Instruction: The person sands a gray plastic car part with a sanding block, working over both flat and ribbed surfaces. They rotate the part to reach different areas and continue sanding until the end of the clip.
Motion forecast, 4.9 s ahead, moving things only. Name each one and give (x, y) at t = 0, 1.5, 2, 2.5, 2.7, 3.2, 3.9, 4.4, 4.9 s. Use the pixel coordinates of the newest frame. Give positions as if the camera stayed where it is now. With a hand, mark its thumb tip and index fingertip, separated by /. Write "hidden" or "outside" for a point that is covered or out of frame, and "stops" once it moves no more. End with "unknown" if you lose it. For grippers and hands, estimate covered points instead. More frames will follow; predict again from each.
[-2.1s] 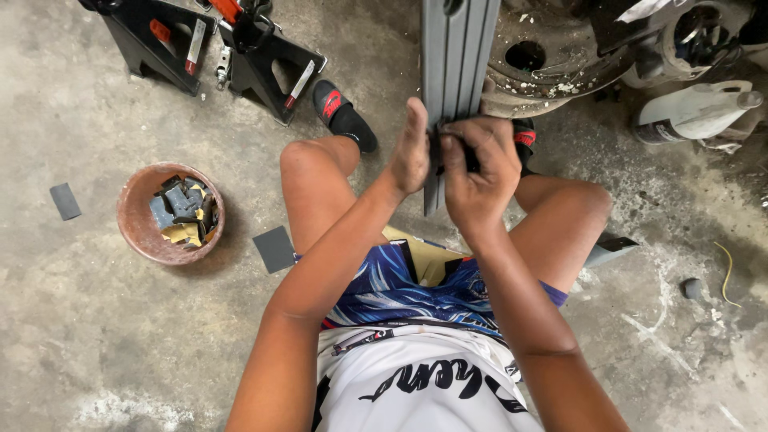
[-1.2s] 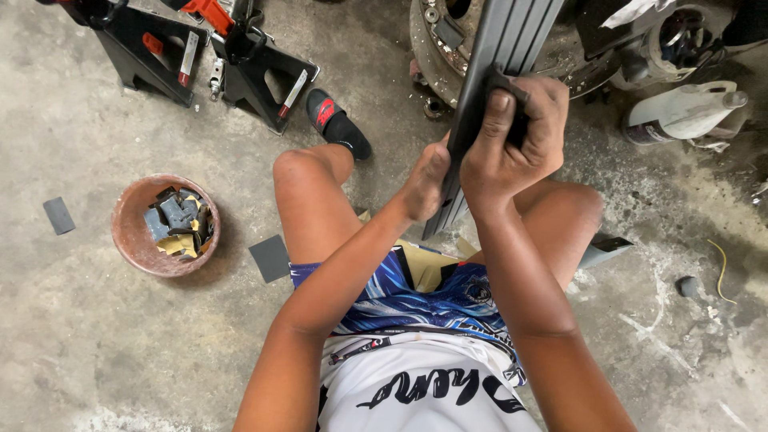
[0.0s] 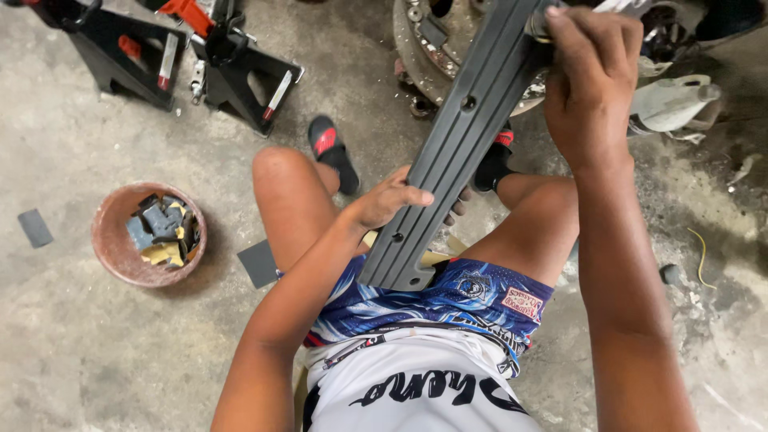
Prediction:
gray ribbed plastic car cover: (462, 138) (450, 11) (459, 25) outside outside outside (472, 23) (478, 27) outside
folded gray and yellow sandpaper block: (540, 26) outside outside outside outside outside outside outside (429, 31)
left hand: (430, 198)/(462, 177) outside/(468, 6) outside/(469, 17) outside outside outside outside/(492, 15) outside/(485, 22) outside
right hand: (572, 62)/(552, 28) outside outside outside outside outside outside outside (454, 47)/(439, 20)

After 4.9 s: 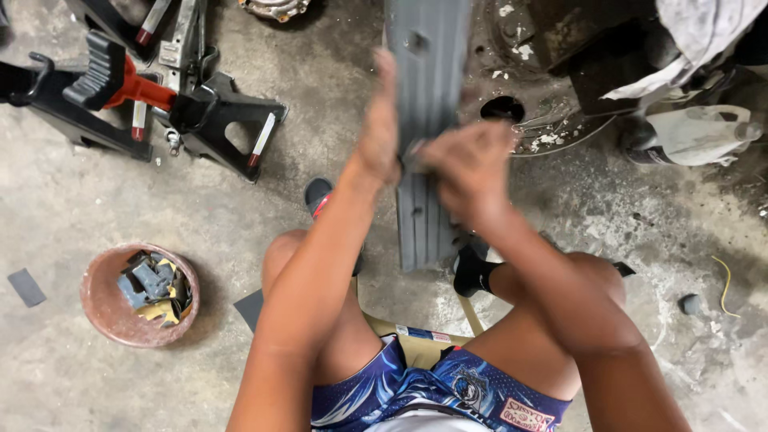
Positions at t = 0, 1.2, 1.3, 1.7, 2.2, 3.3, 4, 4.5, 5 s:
gray ribbed plastic car cover: (427, 84) (416, 100) (423, 101) (338, 70) (278, 65) (432, 100) (453, 139) (477, 141) (486, 138)
folded gray and yellow sandpaper block: (416, 156) (472, 117) (449, 131) (401, 187) (394, 162) (435, 165) hidden hidden hidden
left hand: (377, 59)/(448, 57) (381, 64)/(445, 68) (390, 66)/(453, 77) (276, 59)/(356, 26) (214, 66)/(264, 21) (388, 66)/(462, 75) (444, 111)/(474, 129) (464, 124)/(494, 133) (479, 138)/(496, 137)
right hand: (448, 169)/(427, 151) (470, 122)/(473, 108) (459, 133)/(458, 120) (413, 195)/(403, 177) (414, 166)/(407, 152) (461, 153)/(463, 139) (462, 160)/(489, 77) (524, 138)/(569, 49) (508, 135)/(543, 49)

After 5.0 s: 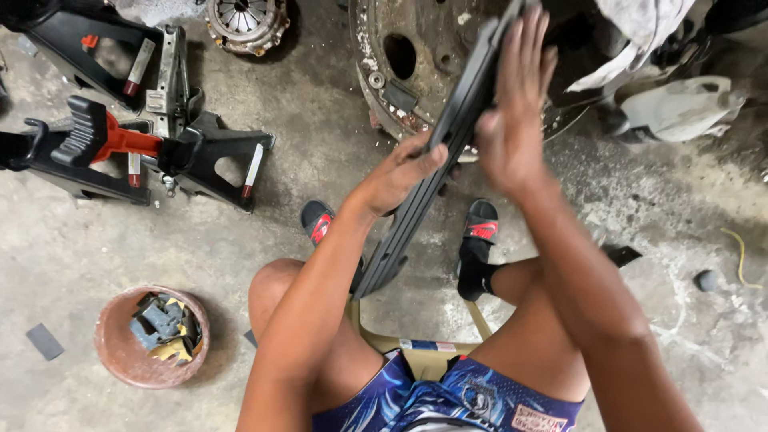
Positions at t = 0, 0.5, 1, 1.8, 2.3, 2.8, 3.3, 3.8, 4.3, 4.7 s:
gray ribbed plastic car cover: (446, 146) (424, 152) (436, 144) (409, 123) (308, 99) (317, 92) (405, 92) (295, 104) (298, 104) (399, 95)
folded gray and yellow sandpaper block: hidden hidden hidden (401, 141) (378, 204) (376, 192) hidden hidden hidden hidden
left hand: (437, 148)/(458, 144) (412, 141)/(432, 153) (411, 125)/(455, 136) (357, 105)/(429, 84) (266, 98)/(339, 73) (280, 82)/(340, 64) (388, 94)/(421, 65) (249, 92)/(292, 56) (230, 83)/(292, 53) (371, 89)/(412, 68)
right hand: (462, 142)/(485, 57) (435, 163)/(461, 80) (436, 174)/(445, 110) (397, 191)/(419, 102) (373, 253)/(379, 180) (375, 247)/(383, 171) (400, 186)/(406, 97) (390, 238)/(388, 165) (394, 258)/(397, 179) (397, 200)/(403, 103)

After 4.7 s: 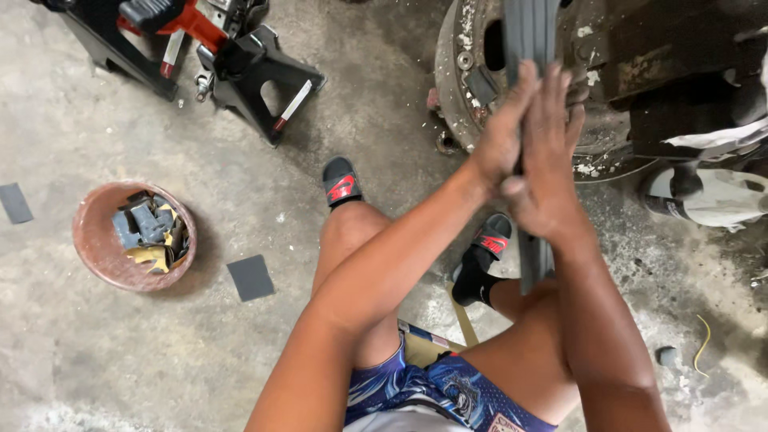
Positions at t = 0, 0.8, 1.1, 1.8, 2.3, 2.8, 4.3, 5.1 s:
gray ribbed plastic car cover: (529, 84) (438, 43) (386, 25) (465, 25) (453, 24) (467, 32) (511, 32) (539, 66)
folded gray and yellow sandpaper block: hidden (498, 168) (516, 150) (545, 123) (534, 132) hidden (572, 143) (563, 188)
left hand: (510, 67)/(550, 62) outside (352, 8)/outside (420, 26)/(521, 37) (422, 39)/(511, 38) (438, 53)/(500, 27) (442, 5)/(560, 16) (469, 21)/(579, 52)
right hand: (506, 191)/(539, 94) (494, 198)/(502, 123) (521, 181)/(517, 120) (494, 182)/(529, 107) (483, 194)/(517, 120) (485, 210)/(509, 131) (595, 163)/(585, 137) (545, 188)/(574, 181)

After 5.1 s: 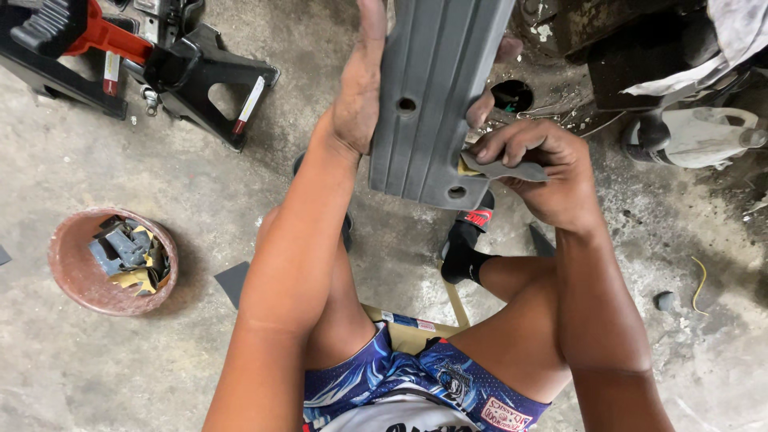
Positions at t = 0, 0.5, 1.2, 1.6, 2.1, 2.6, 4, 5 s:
gray ribbed plastic car cover: (444, 42) (474, 47) (471, 50) (505, 89) (521, 76) (555, 65) (615, 119) (443, 103)
folded gray and yellow sandpaper block: (504, 167) (491, 172) (404, 188) (530, 73) (464, 130) hidden hidden (447, 77)
left hand: (353, 3)/(487, 18) (396, 11)/(512, 36) (402, 18)/(506, 45) (428, 82)/(472, 91) (474, 188)/(491, 129) (467, 228)/(491, 182) (436, 178)/(504, 116) (317, 78)/(419, 14)
right hand: (487, 169)/(513, 159) (477, 176)/(491, 163) (413, 239)/(403, 176) (509, 132)/(531, 46) (449, 165)/(442, 121) (514, 161)/(525, 83) outside/(748, 68) (413, 161)/(456, 82)

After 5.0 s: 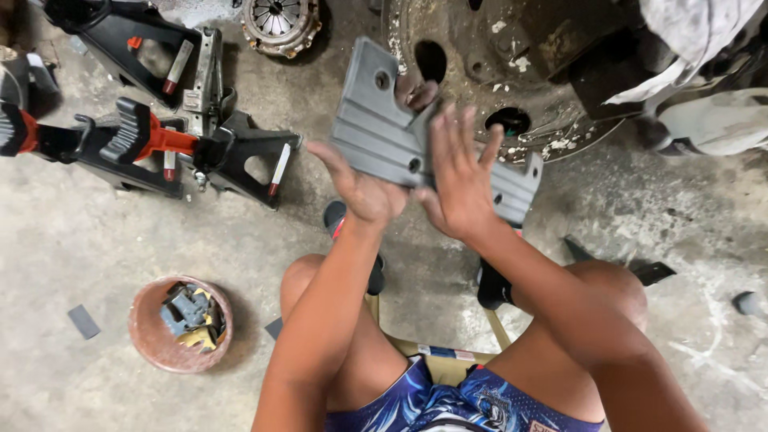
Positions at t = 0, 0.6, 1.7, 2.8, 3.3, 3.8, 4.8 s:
gray ribbed plastic car cover: (420, 150) (403, 142) (446, 162) (435, 167) (431, 167) (426, 163) (419, 167)
folded gray and yellow sandpaper block: (425, 126) hidden (476, 189) (547, 130) (539, 121) (505, 134) (444, 159)
left hand: (312, 152)/(390, 85) (318, 153)/(402, 91) (334, 148)/(429, 110) (304, 139)/(412, 98) (300, 140)/(408, 102) (295, 141)/(402, 100) (340, 159)/(416, 116)
right hand: (408, 201)/(435, 128) (394, 220)/(400, 131) (463, 190)/(489, 193) (571, 127)/(524, 117) (542, 116)/(513, 90) (531, 119)/(488, 105) (444, 163)/(444, 151)

